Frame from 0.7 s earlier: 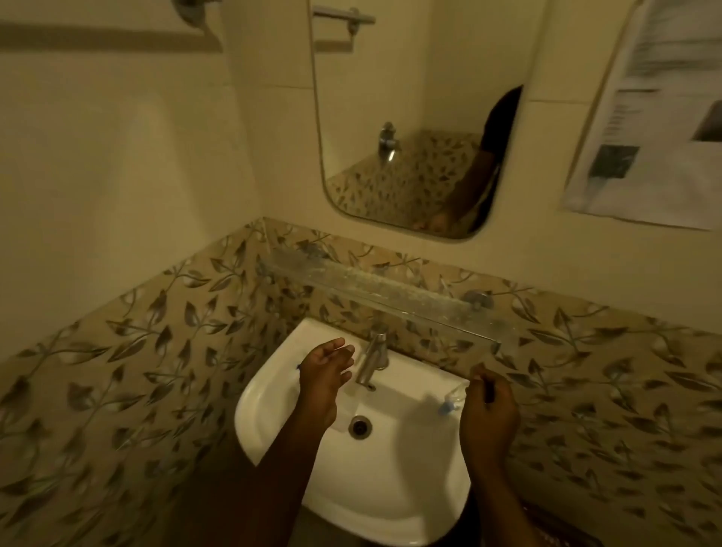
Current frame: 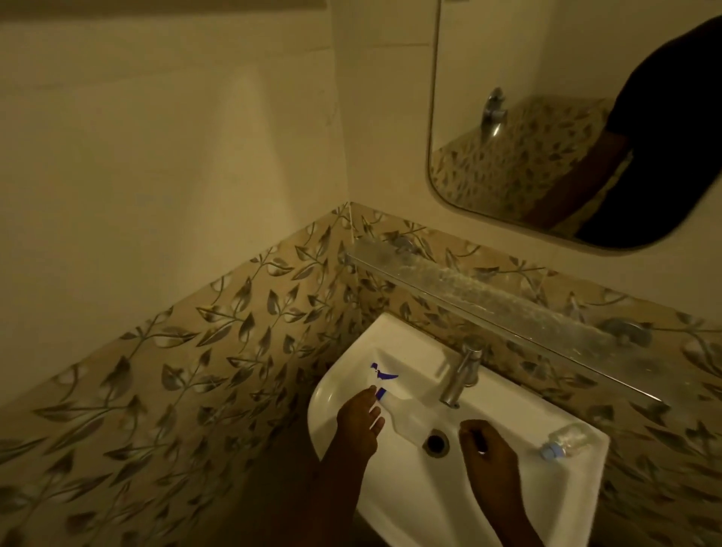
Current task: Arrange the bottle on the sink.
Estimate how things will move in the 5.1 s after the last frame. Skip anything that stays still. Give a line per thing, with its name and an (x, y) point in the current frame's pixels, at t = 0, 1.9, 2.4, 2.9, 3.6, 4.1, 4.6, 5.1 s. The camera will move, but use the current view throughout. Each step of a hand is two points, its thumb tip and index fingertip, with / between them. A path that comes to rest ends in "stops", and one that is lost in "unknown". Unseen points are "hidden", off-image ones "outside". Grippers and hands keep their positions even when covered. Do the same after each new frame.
white spray bottle with blue trigger: (403, 413) (403, 327) (403, 329) (404, 334) (405, 324) (405, 325) stops
left hand: (377, 390)/(374, 397) (405, 323)/(406, 305) (401, 324)/(404, 305) (414, 323)/(400, 308) (417, 336)/(406, 318) (418, 336)/(406, 317) (414, 335)/(395, 323) (499, 402)/(504, 405)

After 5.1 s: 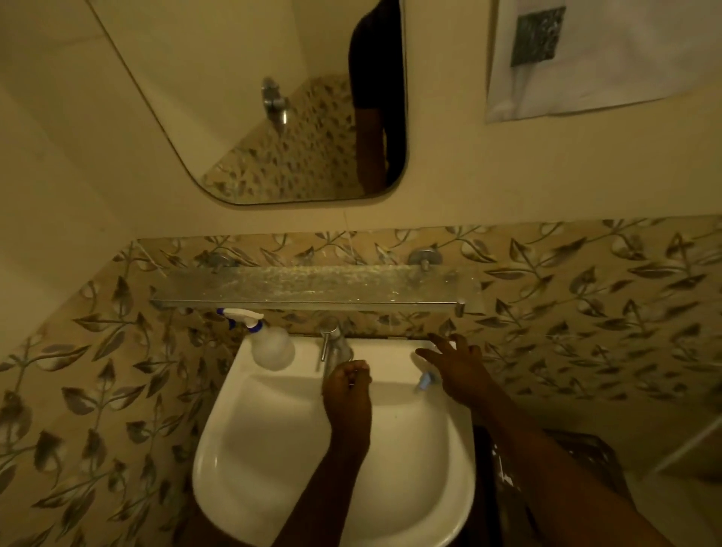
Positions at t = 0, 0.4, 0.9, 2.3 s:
small clear bottle with light blue cap: (428, 376) (426, 362) (400, 372) (296, 380)
left hand: (363, 367)/(367, 367) (371, 380)/(374, 379) (401, 382)/(392, 365) (317, 405)/(292, 375)
right hand: (440, 373)/(419, 350) (424, 372)/(418, 350) (386, 382)/(403, 378) (289, 386)/(287, 371)

